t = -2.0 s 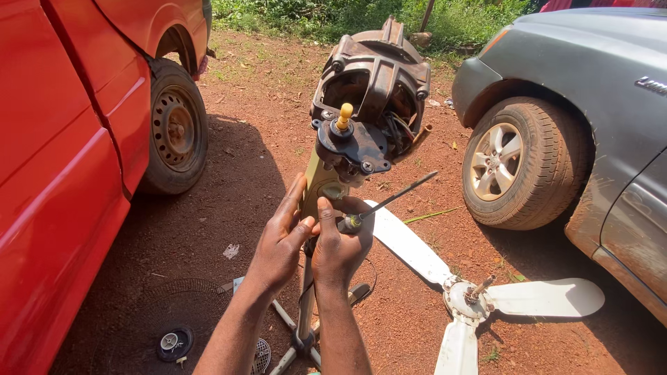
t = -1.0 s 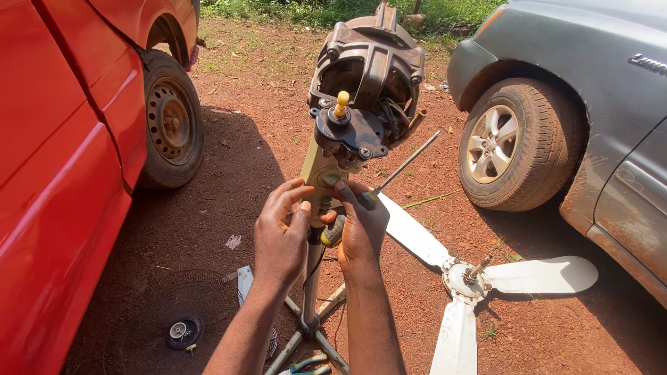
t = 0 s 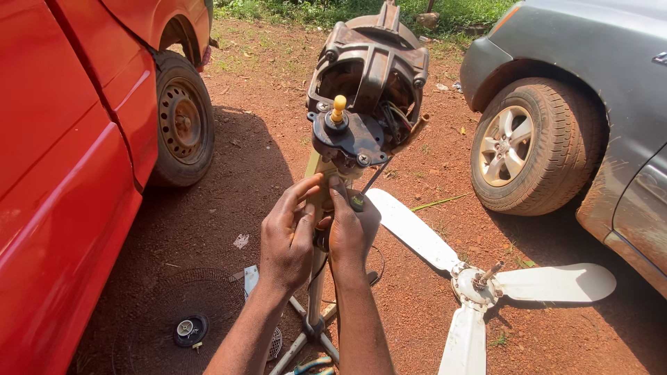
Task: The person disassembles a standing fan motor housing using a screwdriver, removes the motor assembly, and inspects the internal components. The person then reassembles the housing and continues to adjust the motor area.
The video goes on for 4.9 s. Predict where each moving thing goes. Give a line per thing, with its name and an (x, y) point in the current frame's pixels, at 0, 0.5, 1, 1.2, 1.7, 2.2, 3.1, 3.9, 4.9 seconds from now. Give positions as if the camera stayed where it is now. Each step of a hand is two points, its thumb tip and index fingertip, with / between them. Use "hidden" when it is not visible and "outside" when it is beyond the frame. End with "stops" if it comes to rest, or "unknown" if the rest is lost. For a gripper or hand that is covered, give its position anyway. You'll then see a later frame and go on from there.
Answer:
screwdriver with black and yellow handle: (365, 191) (378, 190) (369, 188) (372, 190) (367, 207) (363, 204) (359, 206) (361, 204) (359, 210)
fan motor assembly with olive neck housing: (349, 133) (352, 134) (353, 124) (343, 131) (337, 122) (332, 125) (329, 127) (322, 123) (326, 121)
left hand: (311, 211)/(319, 182) (309, 207)/(316, 173) (319, 210)/(320, 176) (303, 202)/(308, 186) (309, 208)/(288, 173) (318, 199)/(300, 171) (311, 209)/(296, 170) (313, 210)/(295, 168) (320, 219)/(299, 187)
right hand: (338, 189)/(336, 191) (336, 188)/(343, 183) (335, 182)/(333, 185) (340, 187)/(337, 191) (334, 202)/(353, 176) (329, 202)/(346, 175) (324, 205)/(345, 172) (327, 210)/(342, 185) (325, 217)/(343, 184)

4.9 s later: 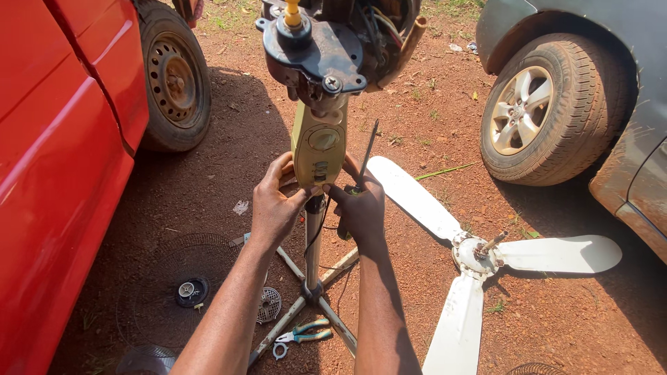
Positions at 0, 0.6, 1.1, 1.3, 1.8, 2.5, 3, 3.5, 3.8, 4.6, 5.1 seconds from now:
screwdriver with black and yellow handle: (360, 181) (360, 189) (358, 186) (358, 179) (349, 172) (355, 167) (359, 163) (364, 161) (365, 172) (331, 249) (353, 320)
fan motor assembly with olive neck housing: (325, 83) (323, 88) (327, 80) (340, 75) (340, 56) (346, 63) (329, 71) (320, 64) (319, 64) (306, 89) (306, 89)
black power cord: (315, 236) (315, 236) (315, 236) (315, 236) (315, 236) (315, 236) (315, 236) (315, 236) (315, 236) (343, 230) (293, 258)
left hand: (318, 189)/(297, 156) (296, 179)/(295, 163) (297, 176)/(299, 164) (302, 178)/(302, 167) (311, 187)/(304, 181) (309, 183)/(308, 168) (327, 198)/(313, 164) (330, 186)/(315, 173) (319, 189)/(314, 171) (316, 276)/(309, 262) (310, 258)/(327, 260)
right hand: (323, 188)/(343, 153) (327, 184)/(339, 174) (322, 185)/(332, 168) (318, 171)/(340, 156) (303, 175)/(336, 144) (326, 171)/(334, 151) (331, 177)/(332, 167) (339, 159)/(335, 143) (333, 170)/(332, 160) (319, 241)/(316, 250) (336, 292)/(315, 289)

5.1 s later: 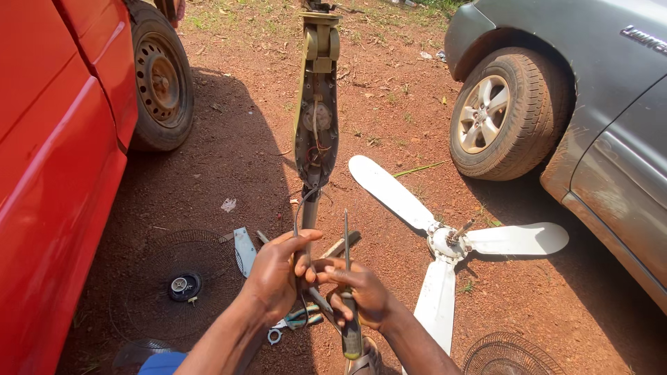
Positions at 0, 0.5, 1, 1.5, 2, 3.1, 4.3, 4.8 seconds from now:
screwdriver with black and yellow handle: (349, 292) (580, 288) (575, 285) (417, 222) (496, 172) (345, 196) (332, 202) (333, 201)
black power cord: (297, 234) (506, 247) (436, 335) (387, 286) (345, 299) stops
left hand: (310, 236)/(325, 239) outside (538, 221)/(546, 211) (369, 240)/(367, 235) (299, 205)/(289, 192) (301, 136)/(310, 130) (293, 132)/(307, 144) (291, 134)/(305, 149)
right hand: (334, 268)/(314, 267) (534, 273)/(500, 250) (502, 277)/(495, 239) (403, 232)/(408, 230) (534, 167)/(503, 171) (334, 173)/(326, 167) (303, 200)/(310, 186) (304, 202)/(310, 189)

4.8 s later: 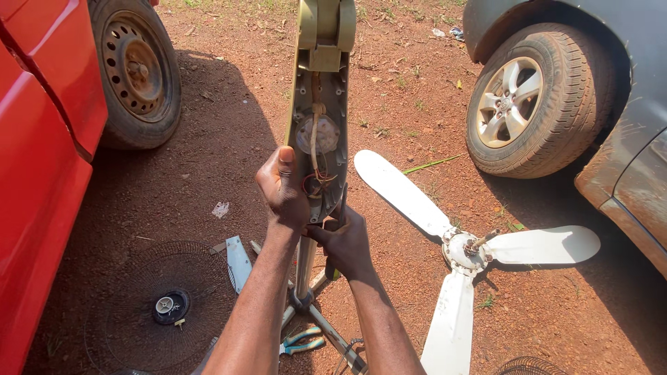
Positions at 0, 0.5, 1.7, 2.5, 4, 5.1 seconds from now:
screwdriver with black and yellow handle: (339, 227) (337, 226) (334, 259) (377, 286) (447, 249) hidden
fan motor assembly with olive neck housing: (321, 92) (327, 88) (232, 108) (139, 89) (240, 63) (178, 71)
fan stand pole with cross base: (304, 269) (306, 264) (307, 270) (315, 320) (332, 298) (467, 300)
left hand: (286, 154)/(304, 166) (286, 147)/(308, 158) (226, 188)/(247, 191) (152, 168)/(176, 165) (226, 112)/(223, 125) (183, 149)/(183, 147)
right hand: (304, 229)/(311, 211) (303, 227)/(312, 206) (298, 246)/(314, 226) (343, 302)/(337, 266) (430, 261)/(390, 214) outside/(617, 211)

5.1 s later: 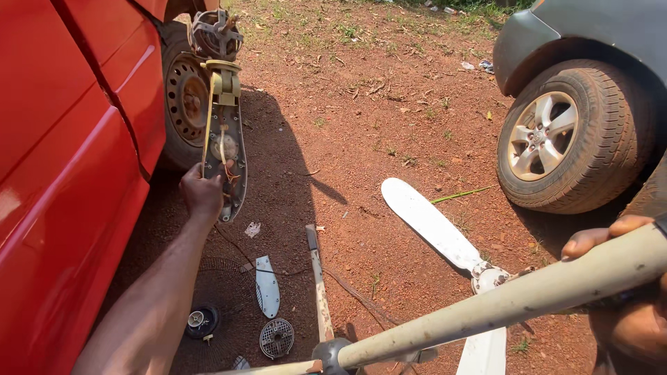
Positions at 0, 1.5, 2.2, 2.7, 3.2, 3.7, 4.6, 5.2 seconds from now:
screwdriver with black and yellow handle: hidden (350, 129) (344, 232) (369, 312) (332, 313) outside outside (324, 369)
fan motor assembly with olive neck housing: (223, 109) (253, 191) (288, 191) (296, 192) (309, 181) (291, 256) (247, 278) (264, 296)
fan stand pole with cross base: (469, 316) (321, 154) (270, 150) stops
left hand: (220, 173)/(219, 172) (259, 242)/(270, 242) (281, 241)/(288, 245) (287, 250)/(293, 255) (297, 268)/(296, 246) (266, 247)/(308, 259) (205, 280)/(269, 281) (242, 256)/(282, 277)
right hand: outside/(608, 239) (315, 131)/(340, 118) (342, 194)/(329, 196) (366, 276)/(341, 271) (302, 321)/(305, 296) outside/(302, 349) outside/(290, 374) outside/(313, 361)

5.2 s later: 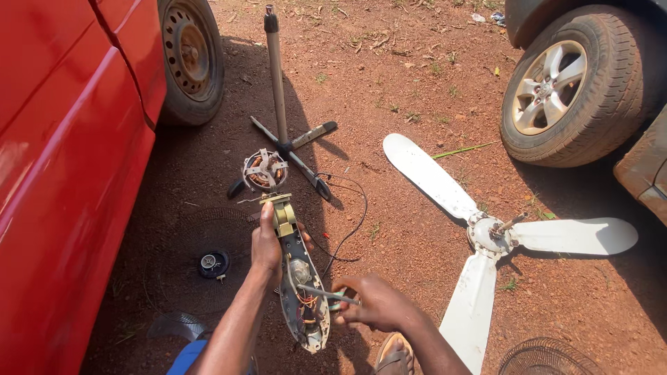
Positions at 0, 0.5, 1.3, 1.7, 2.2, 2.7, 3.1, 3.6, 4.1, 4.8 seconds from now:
screwdriver with black and yellow handle: (342, 299) (372, 247) (351, 267) (371, 259) (367, 266) (367, 240) (398, 237) (396, 224) (363, 232) (364, 242)
fan motor assembly with olive neck housing: (287, 234) (330, 233) (324, 276) (304, 272) (325, 252) (323, 242) (332, 248) (339, 258) (333, 252) (326, 277)
left hand: (265, 197)/(302, 219) (321, 237)/(333, 257) (293, 204)/(333, 215) (266, 208)/(312, 214) (276, 201)/(312, 198) (280, 207)/(294, 196) (284, 212)/(305, 212) (318, 229)/(357, 247) (307, 228)/(341, 234) (307, 215)/(328, 222)
right hand: (334, 312)/(331, 292) (345, 232)/(344, 223) (324, 272)/(330, 260) (353, 247)/(358, 240) (343, 264)/(348, 255) (349, 237)/(349, 225) (391, 217)/(379, 220) (383, 209)/(375, 211) (333, 247)/(347, 218) (343, 275)/(342, 234)

